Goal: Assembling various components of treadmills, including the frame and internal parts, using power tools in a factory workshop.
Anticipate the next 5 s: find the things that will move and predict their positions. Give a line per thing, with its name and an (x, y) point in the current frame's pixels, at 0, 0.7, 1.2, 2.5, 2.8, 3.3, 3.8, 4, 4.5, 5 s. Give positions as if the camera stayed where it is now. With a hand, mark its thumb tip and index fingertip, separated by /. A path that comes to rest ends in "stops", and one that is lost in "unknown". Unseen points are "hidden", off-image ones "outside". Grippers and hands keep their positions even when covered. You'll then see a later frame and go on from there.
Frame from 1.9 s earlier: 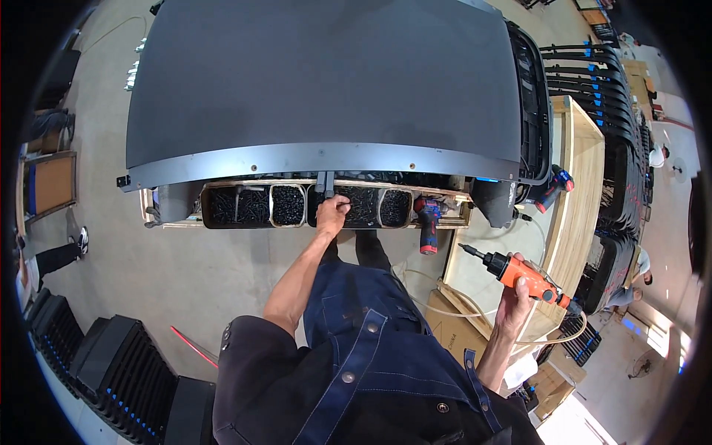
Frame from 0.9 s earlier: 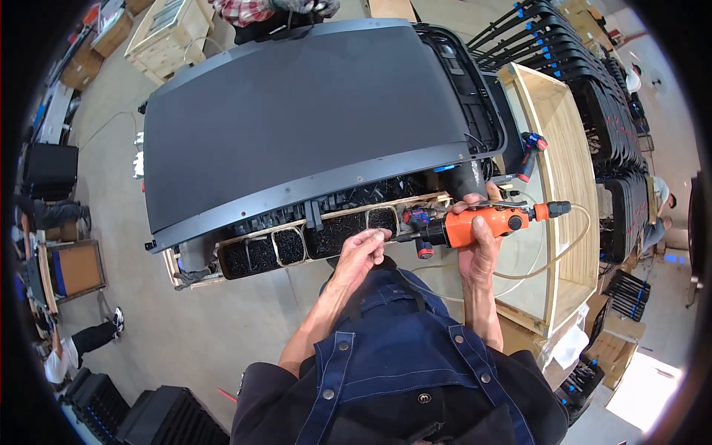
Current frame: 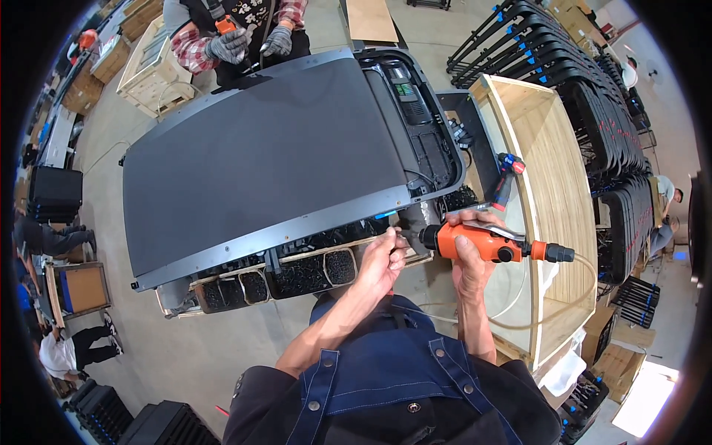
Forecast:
orange pneumatic screwdriver: (478, 243) (422, 176) (433, 179) (382, 232) (303, 230) (286, 223) (286, 241) (286, 248) (266, 256) (214, 258)
handful of small black screws: (396, 245) (404, 249) (390, 268) (314, 257) (312, 270) (309, 286) (282, 292) (276, 291) (251, 297) (222, 283)
left hand: (389, 230)/(398, 231) (401, 234)/(410, 237) (391, 254)/(401, 254) (313, 254)/(321, 249) (297, 233)/(312, 236) (300, 278)/(311, 273) (273, 279)/(287, 274) (266, 287)/(279, 281) (245, 298)/(255, 292) (217, 282)/(226, 280)
right hand: (459, 240)/(481, 213) (392, 193)/(396, 164) (398, 194)/(404, 171) (363, 231)/(379, 198) (277, 237)/(282, 208) (267, 237)/(262, 214) (270, 255)/(272, 216) (270, 262)/(272, 224) (253, 264)/(255, 228) (203, 262)/(210, 228)

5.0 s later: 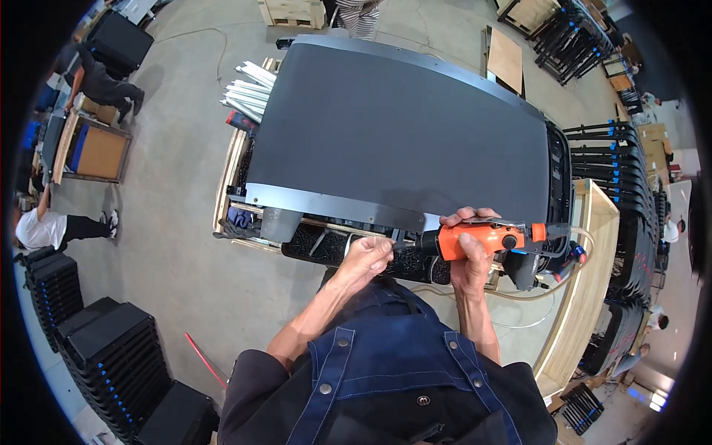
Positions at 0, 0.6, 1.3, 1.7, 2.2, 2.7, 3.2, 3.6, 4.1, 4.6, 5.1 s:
orange pneumatic screwdriver: (478, 239) (409, 222) (418, 203) (432, 214) (391, 206) (262, 183) (238, 179) (230, 203) (236, 188) (355, 231) (311, 174)
handful of small black screws: (390, 247) hidden hidden (339, 262) (310, 243) hidden hidden hidden hidden hidden hidden
left hand: (389, 244)/(394, 246) (370, 227)/(389, 243) (350, 253)/(358, 248) (334, 262)/(340, 256) (309, 244)/(310, 239) (268, 198)/(279, 201) (294, 225)/(306, 240) (287, 220)/(301, 234) (287, 229)/(303, 245) (334, 252)/(343, 258) (337, 255)/(348, 257)
right hand: (463, 237)/(480, 210) (373, 223)/(384, 197) (390, 217)/(403, 178) (420, 218)/(427, 186) (380, 202)/(392, 176) (242, 194)/(245, 162) (228, 205)/(222, 178) (224, 219)/(212, 199) (232, 209)/(216, 182) (332, 239)/(352, 199) (288, 183)/(297, 150)

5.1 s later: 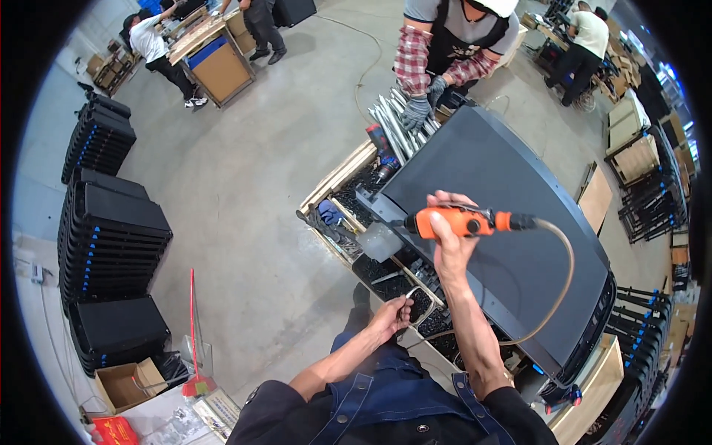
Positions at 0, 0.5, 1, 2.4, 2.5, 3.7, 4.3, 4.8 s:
orange pneumatic screwdriver: (456, 221) (438, 205) (412, 211) (405, 201) (401, 206) outside (502, 387) hidden
left hand: (402, 296)/(409, 302) (362, 297)/(369, 302) (368, 289)/(376, 295) (372, 295)/(380, 302) (373, 293)/(381, 300) (414, 315)/(413, 317) (400, 370)/(397, 366) (536, 433)/(534, 431)
right hand: (436, 217)/(455, 196) (413, 202)/(433, 182) (382, 221)/(389, 194) (373, 215)/(381, 190) (369, 217)/(378, 189) (495, 442)/outside (501, 380)/(502, 378) outside/(531, 444)

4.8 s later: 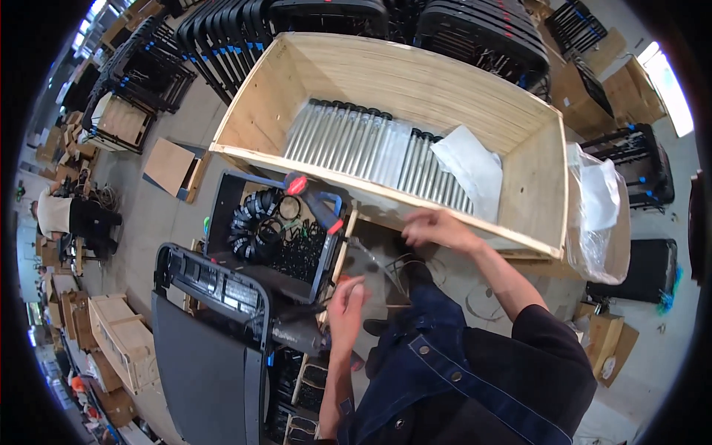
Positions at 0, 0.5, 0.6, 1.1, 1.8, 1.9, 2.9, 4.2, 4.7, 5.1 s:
steel roller with black pulley: (375, 150) (375, 150) (375, 150) (394, 135) (275, 252) (271, 290) (290, 324) (158, 320) (150, 303) (157, 335)
black rubber drive belt loop: hidden hidden hidden hidden hidden hidden (256, 291) (132, 262) (118, 287) hidden
left hand: (359, 286)/(362, 278) (387, 183)/(383, 179) (387, 185)/(384, 182) (386, 184)/(384, 180) (257, 261)/(255, 244) (259, 296)/(253, 283) (296, 320)/(289, 311) (153, 295)/(152, 296) (160, 317)/(153, 318) (237, 376)/(238, 378)
right hand: (411, 231)/(404, 223) (378, 189)/(382, 191) (370, 181)/(378, 185) (388, 157)/(391, 161) (366, 274)/(360, 273) (345, 286)/(339, 286) (273, 260)/(273, 263) (148, 262)/(163, 252) (133, 287)/(148, 279) (153, 330)/(161, 320)

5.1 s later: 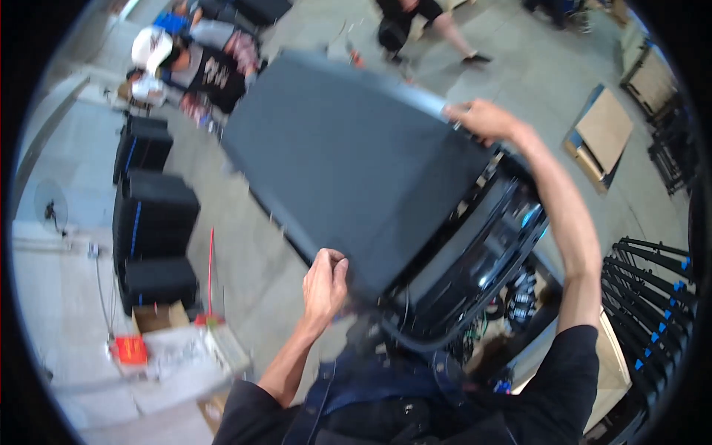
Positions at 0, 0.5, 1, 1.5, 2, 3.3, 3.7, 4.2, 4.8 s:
blue and red cordless drill with long bit: (487, 391) (487, 391) (487, 391) (487, 391) (487, 391) (487, 391) (487, 391) (489, 394) (421, 423)
steel roller with black pulley: (436, 109) (354, 295) (383, 320) (390, 313) hidden (380, 318) (385, 321) hidden hidden
left hand: (349, 264)/(345, 260) (351, 300)/(348, 296) (376, 326)/(372, 325) (389, 324)/(381, 312) (385, 311)/(382, 307) (383, 303)/(389, 312) (375, 307)/(381, 308) (369, 306)/(374, 302) (366, 306)/(369, 302)
right hand: (447, 112)/(458, 118) (469, 118)/(481, 137) (517, 155)/(523, 174) (531, 153)/(535, 168) (470, 316)/(472, 315) (391, 337)/(395, 338) (390, 339)/(392, 330) (466, 386)/(475, 394) (406, 410)/(428, 404)

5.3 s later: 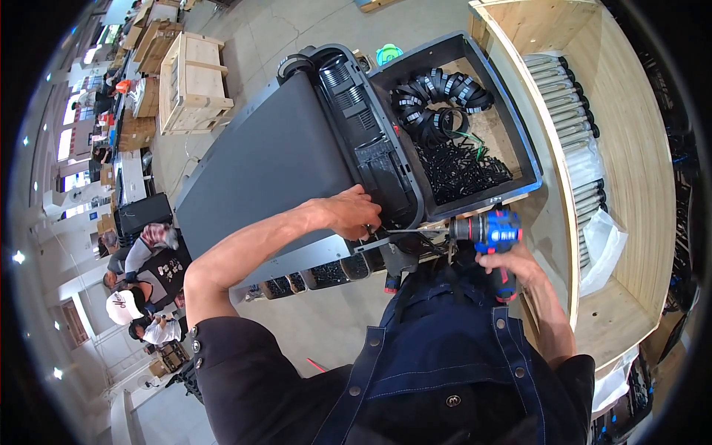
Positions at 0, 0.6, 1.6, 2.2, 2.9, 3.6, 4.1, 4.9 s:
blue and red cordless drill with long bit: (497, 239) (493, 217) (484, 196) (520, 192) (531, 154) (493, 165) stops
left hand: (363, 239)/(363, 234) (358, 241)/(366, 232) (307, 221)/(287, 209) (302, 234)/(286, 222) (309, 226)/(291, 216) (250, 253)/(241, 241) (254, 255)/(243, 246) unknown
right hand: (482, 261)/(481, 243) (485, 243)/(485, 221) (482, 225)/(474, 205) (510, 214)/(511, 192) (526, 187)/(543, 170) (371, 231)/(374, 223) (271, 237)/(274, 230) (290, 230)/(290, 226)

